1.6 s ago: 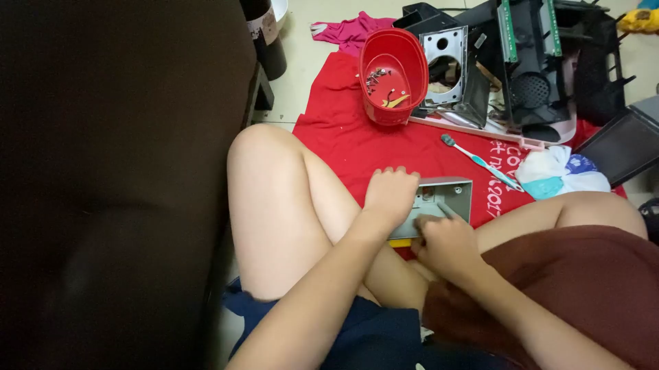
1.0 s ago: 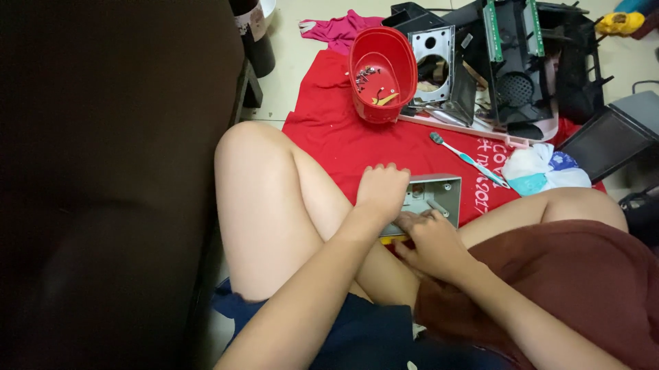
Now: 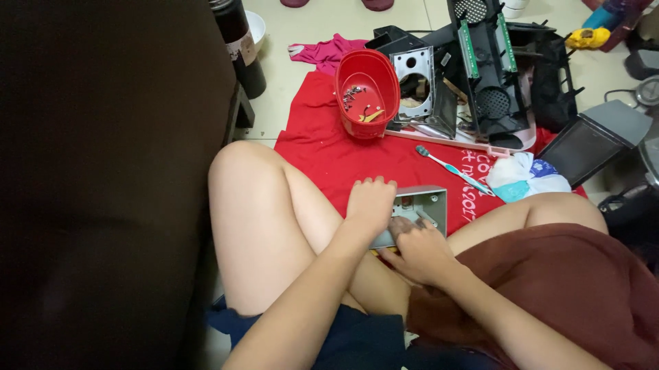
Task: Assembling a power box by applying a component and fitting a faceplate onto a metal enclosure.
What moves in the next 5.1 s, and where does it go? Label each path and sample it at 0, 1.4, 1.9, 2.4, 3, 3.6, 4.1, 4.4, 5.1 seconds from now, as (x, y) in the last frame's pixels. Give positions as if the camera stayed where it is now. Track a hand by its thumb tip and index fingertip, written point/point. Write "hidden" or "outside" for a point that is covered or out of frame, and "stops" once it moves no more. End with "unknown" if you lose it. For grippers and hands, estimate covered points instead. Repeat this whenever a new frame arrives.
right hand: (379, 251)/(390, 224) (389, 259)/(397, 227) (383, 259)/(397, 221) (395, 260)/(401, 231) (388, 260)/(400, 226) (386, 260)/(399, 225) (394, 259)/(400, 231) (385, 255)/(396, 227) (393, 261)/(406, 233)

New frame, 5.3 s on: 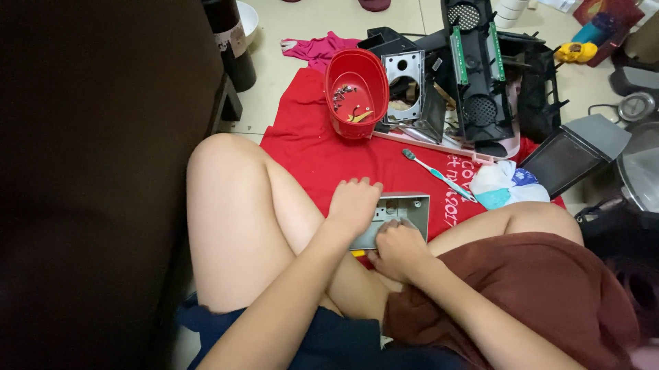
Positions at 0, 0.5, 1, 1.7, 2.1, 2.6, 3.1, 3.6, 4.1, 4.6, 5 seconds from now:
left hand: (368, 195)/(375, 191) (366, 192)/(372, 193) (371, 201)/(375, 185) (358, 199)/(368, 185) (360, 198)/(368, 184) (365, 198)/(368, 183) (367, 200)/(368, 184) (367, 200)/(368, 184) (362, 202)/(370, 183) (366, 208)/(374, 185) (394, 216)/(374, 188)
right hand: (369, 256)/(390, 230) (381, 263)/(388, 240) (361, 258)/(365, 233) (373, 253)/(389, 223) (378, 251)/(388, 222) (367, 262)/(368, 227) (371, 261)/(366, 229) (379, 255)/(376, 225) (378, 250)/(388, 223) (376, 248)/(385, 231) (374, 253)/(380, 233)

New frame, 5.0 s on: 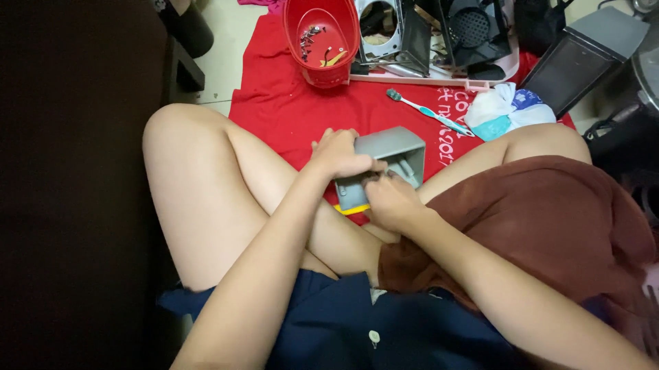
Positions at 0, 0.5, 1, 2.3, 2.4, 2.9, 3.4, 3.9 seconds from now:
gray box-shaped enclosure: (381, 166) (384, 154) (385, 154) (400, 136) (410, 141) (394, 138) (392, 139) (385, 139)
left hand: (381, 169)/(358, 142) (387, 141)/(356, 147) (385, 141)/(357, 147) (389, 135)/(365, 142) (397, 142)/(371, 139) (385, 134)/(361, 141) (383, 138)/(359, 142) (377, 135)/(356, 141)
right hand: (370, 212)/(374, 191) (386, 195)/(380, 197) (389, 201)/(384, 198) (377, 181)/(376, 185) (379, 182)/(380, 185) (377, 181)/(377, 188) (371, 189)/(375, 192) (362, 207)/(378, 201)

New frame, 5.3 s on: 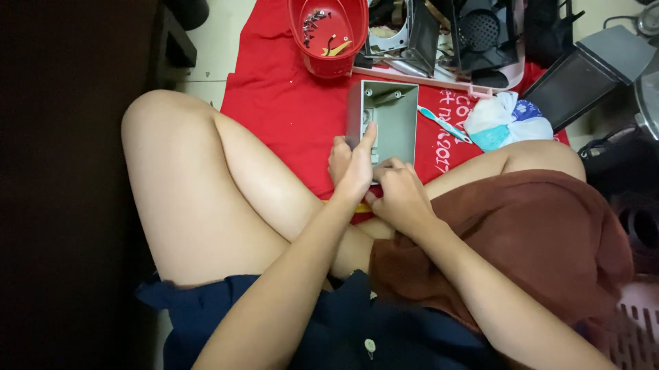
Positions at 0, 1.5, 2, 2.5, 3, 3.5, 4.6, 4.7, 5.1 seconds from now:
gray box-shaped enclosure: (384, 126) (391, 128) (392, 131) (392, 131) (392, 131) (390, 130) (390, 138) stops
left hand: (374, 124)/(354, 139) (382, 133)/(357, 141) stops
right hand: (372, 199)/(373, 190) (374, 199)/(375, 186) (377, 184)/(377, 184) (370, 193)/(375, 187) (374, 191)/(375, 187) (375, 193)/(375, 178) (386, 187)/(383, 188) (390, 183)/(385, 187) (383, 188)/(381, 191)

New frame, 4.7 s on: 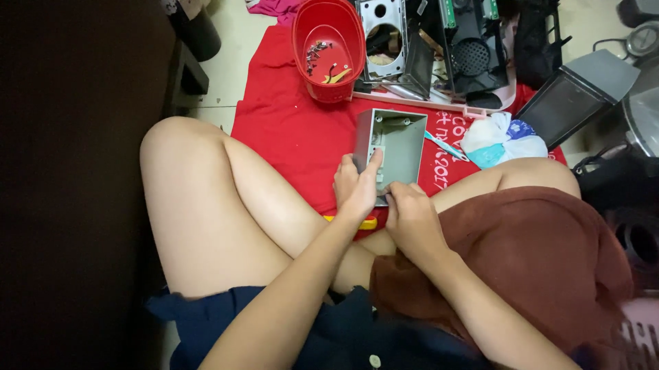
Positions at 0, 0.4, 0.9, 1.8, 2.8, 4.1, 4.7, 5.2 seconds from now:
gray box-shaped enclosure: (391, 154) (391, 154) (391, 154) (394, 155) (395, 154) (396, 159) (367, 177) (368, 175)
left hand: (381, 150)/(357, 158) (383, 150)/(358, 157) (382, 151)/(358, 157) (384, 152)/(359, 157) (385, 151)/(359, 156) (391, 150)/(366, 155) (357, 157)/(345, 138) (380, 169)/(350, 140)
right hand: (391, 197)/(386, 200) (384, 201)/(382, 204) (391, 198)/(386, 198) (386, 204)/(383, 204) (382, 203)/(380, 204) (382, 216)/(376, 216) (371, 222)/(372, 229) (366, 223)/(371, 231)

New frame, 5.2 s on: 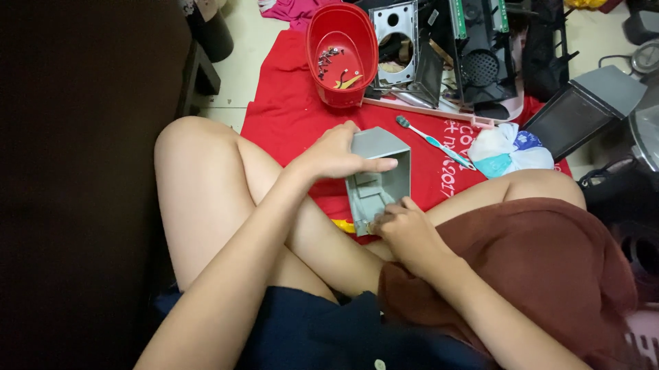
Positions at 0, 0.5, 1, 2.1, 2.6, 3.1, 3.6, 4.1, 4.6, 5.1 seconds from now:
gray box-shaped enclosure: (379, 179) (373, 152) (387, 158) (396, 163) (395, 162) (393, 162) (389, 168) stops
small dark abrasive pad: hidden (380, 191) (394, 186) (400, 204) (398, 205) (396, 205) (391, 205) (389, 207) (392, 201) (390, 208)
left hand: (393, 173)/(362, 144) (382, 148)/(333, 133) (399, 163)/(352, 138) (415, 183)/(370, 136) (414, 184)/(370, 137) (410, 182)/(366, 137) (391, 180)/(354, 145) (386, 184)/(351, 147) (383, 185)/(351, 148) (380, 185)/(352, 149)
right hand: (376, 226)/(380, 234) (381, 198)/(376, 193) (388, 191)/(383, 185) (394, 200)/(395, 210) (393, 203)/(395, 214) (394, 205)/(395, 214) (384, 207)/(387, 211) (383, 207)/(383, 215) (391, 204)/(390, 203) (385, 208)/(386, 214)

